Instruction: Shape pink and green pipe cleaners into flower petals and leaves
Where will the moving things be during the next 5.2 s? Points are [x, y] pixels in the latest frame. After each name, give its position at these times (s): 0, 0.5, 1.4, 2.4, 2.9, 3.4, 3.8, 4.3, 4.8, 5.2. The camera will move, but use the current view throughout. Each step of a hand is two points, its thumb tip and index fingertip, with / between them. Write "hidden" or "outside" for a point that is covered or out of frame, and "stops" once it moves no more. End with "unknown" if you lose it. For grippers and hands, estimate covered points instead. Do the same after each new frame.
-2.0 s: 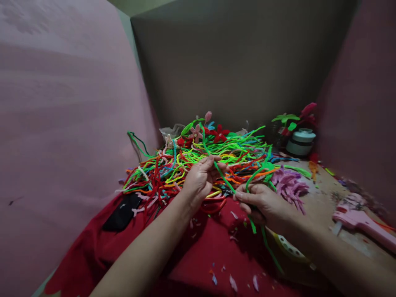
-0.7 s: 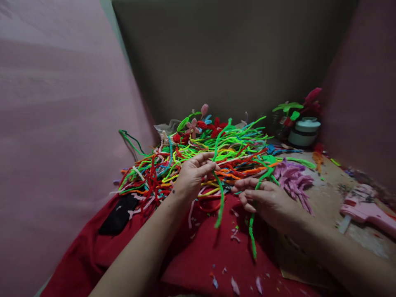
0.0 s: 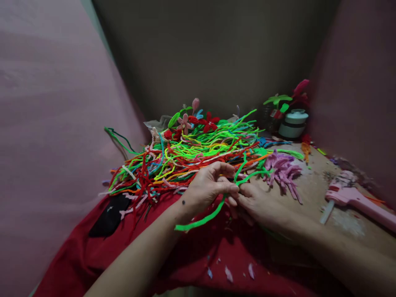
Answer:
green pipe cleaner: [226, 193] [226, 182] [228, 186] [229, 187] [228, 188] [234, 186] [230, 189] stops
green pipe cleaner: [243, 186] [235, 187] [235, 186] [237, 188] [238, 188] [244, 189] [240, 190] [237, 190] [233, 182] [231, 183]
left hand: [241, 189]/[238, 174] [236, 183]/[231, 176] [234, 186]/[231, 184] [233, 193]/[234, 179] [239, 191]/[240, 186] [240, 191]/[240, 186] [239, 197]/[237, 189] [234, 196]/[232, 189] [233, 189]/[231, 182] [231, 188]/[230, 178]
right hand: [227, 195]/[234, 213] [231, 188]/[227, 190] [237, 186]/[228, 180] [231, 185]/[238, 195] [228, 190]/[245, 202] [232, 188]/[235, 190] [230, 194]/[236, 198] [232, 197]/[242, 203] [233, 188]/[240, 195] [229, 189]/[234, 201]

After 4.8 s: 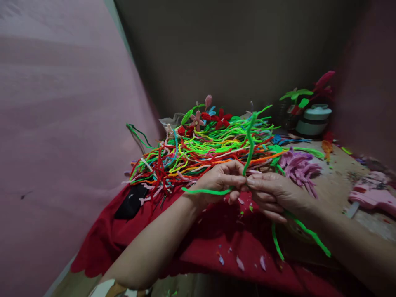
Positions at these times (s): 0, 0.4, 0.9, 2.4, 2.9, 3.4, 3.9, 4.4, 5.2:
green pipe cleaner: [244, 181] [243, 182] [246, 178] [237, 181] [231, 182] [231, 169] [226, 175] [217, 174] [227, 172]
green pipe cleaner: [246, 176] [244, 176] [249, 174] [238, 180] [233, 181] [233, 168] [227, 174] [218, 174] [228, 172]
left hand: [247, 181]/[245, 176] [244, 181]/[243, 172] [240, 175]/[245, 172] [218, 147]/[211, 154] [207, 144]/[199, 149] [219, 153]/[224, 153] [217, 149]/[214, 155] [212, 145]/[207, 152] [228, 158]/[220, 163]
right hand: [247, 181]/[253, 188] [242, 182]/[247, 194] [244, 177]/[246, 185] [239, 186]/[244, 197] [234, 187]/[242, 198] [233, 170]/[233, 178] [230, 182]/[230, 190] [225, 199]/[233, 210] [226, 173]/[224, 175]

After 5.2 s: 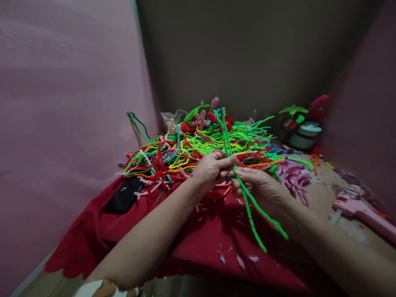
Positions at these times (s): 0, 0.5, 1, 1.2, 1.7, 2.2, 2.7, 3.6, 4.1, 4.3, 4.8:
green pipe cleaner: [235, 172] [235, 171] [233, 169] [230, 172] [224, 167] [223, 167] [230, 172] [224, 166] [228, 167] [233, 167] [236, 169]
green pipe cleaner: [236, 172] [236, 171] [234, 169] [232, 172] [225, 167] [224, 167] [232, 172] [226, 166] [230, 167] [234, 168] [237, 169]
left hand: [237, 158]/[228, 163] [239, 159]/[230, 164] [235, 158]/[235, 161] [232, 153]/[231, 156] [216, 143]/[217, 145] [215, 143]/[217, 145] [229, 152]/[231, 155] [222, 146]/[224, 148] [230, 149]/[232, 152] [235, 154]/[239, 158] [238, 158]/[242, 162]
right hand: [236, 172]/[233, 175] [234, 177]/[236, 179] [233, 177]/[232, 177] [233, 186]/[235, 190] [237, 200]/[241, 206] [238, 206]/[241, 208] [243, 197]/[234, 198] [239, 212]/[235, 214] [243, 228]/[230, 222] [248, 198]/[234, 191] [239, 179]/[232, 179]

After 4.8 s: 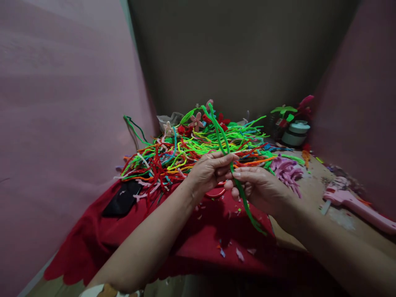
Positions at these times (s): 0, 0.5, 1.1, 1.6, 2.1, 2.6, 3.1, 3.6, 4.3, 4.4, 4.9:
green pipe cleaner: [231, 167] [234, 166] [240, 163] [243, 164] [239, 171] [237, 180] [247, 171] [241, 166] stops
green pipe cleaner: [233, 167] [235, 166] [241, 163] [245, 163] [241, 172] [238, 178] [248, 169] [243, 166] stops
left hand: [233, 156]/[237, 160] [236, 159]/[236, 159] [240, 160]/[231, 170] [240, 168]/[244, 166] [236, 174]/[241, 176] [237, 181]/[234, 183] [241, 170]/[238, 169] [244, 171]/[237, 178] [240, 168]/[239, 170] stops
right hand: [234, 176]/[228, 176] [237, 170]/[234, 174] [244, 167]/[242, 171] [246, 167]/[246, 171] [245, 173]/[245, 178] [247, 187]/[247, 197] [253, 171]/[252, 181] [246, 177]/[249, 190] [245, 176]/[247, 190] [244, 175]/[246, 189] [244, 175]/[244, 190]

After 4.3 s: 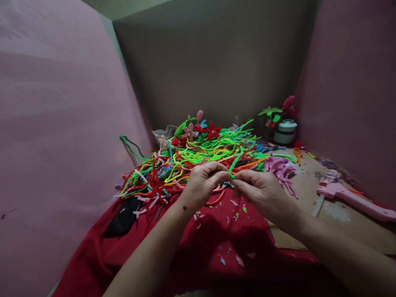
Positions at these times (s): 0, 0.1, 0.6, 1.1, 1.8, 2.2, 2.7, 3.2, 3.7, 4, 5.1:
green pipe cleaner: [231, 174] [231, 174] [230, 173] [235, 184] [229, 180] [239, 195] [243, 193] [243, 192] [241, 196] [244, 196] [228, 183]
green pipe cleaner: [232, 174] [232, 174] [231, 173] [237, 184] [236, 182] [242, 194] [245, 192] [245, 192] [244, 195] [245, 195] [230, 182]
left hand: [229, 174]/[229, 176] [229, 174]/[230, 175] [229, 175]/[228, 177] [228, 176]/[227, 178] [227, 171]/[225, 176] [225, 170]/[225, 173] [227, 170]/[224, 172] [228, 169]/[226, 171] [223, 169]/[222, 172] [232, 171]/[232, 175] [227, 168]/[219, 178]
right hand: [234, 181]/[238, 195] [234, 180]/[237, 194] [232, 181]/[234, 195] [230, 176]/[227, 185] [230, 176]/[234, 192] [227, 176]/[226, 189] [229, 178]/[229, 190] [228, 181]/[234, 195] [227, 185]/[232, 196] [228, 185]/[233, 196] [227, 191]/[230, 198]

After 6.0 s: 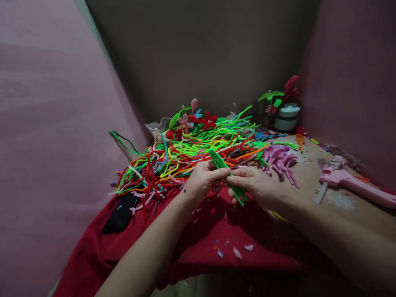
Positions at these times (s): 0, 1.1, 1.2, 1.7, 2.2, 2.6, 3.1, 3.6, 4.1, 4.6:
green pipe cleaner: [224, 172] [225, 178] [225, 179] [226, 181] [224, 180] [226, 178] [227, 176] [222, 173] [221, 171] [217, 167]
green pipe cleaner: [226, 171] [227, 177] [226, 178] [227, 180] [226, 179] [228, 176] [229, 175] [224, 171] [223, 169] [219, 165]
left hand: [231, 170]/[226, 174] [224, 164]/[215, 171] [225, 164]/[217, 173] [224, 165]/[216, 173] [217, 163]/[210, 170] [215, 158]/[208, 165] [228, 164]/[223, 173] [219, 157]/[212, 168] [219, 157]/[211, 167] [232, 170]/[226, 177]
right hand: [226, 179]/[226, 191] [224, 181]/[229, 193] [224, 183]/[229, 195] [227, 184]/[234, 197] [227, 186]/[232, 200] [227, 185]/[232, 193] [226, 182]/[230, 191] [227, 182]/[228, 190] stops

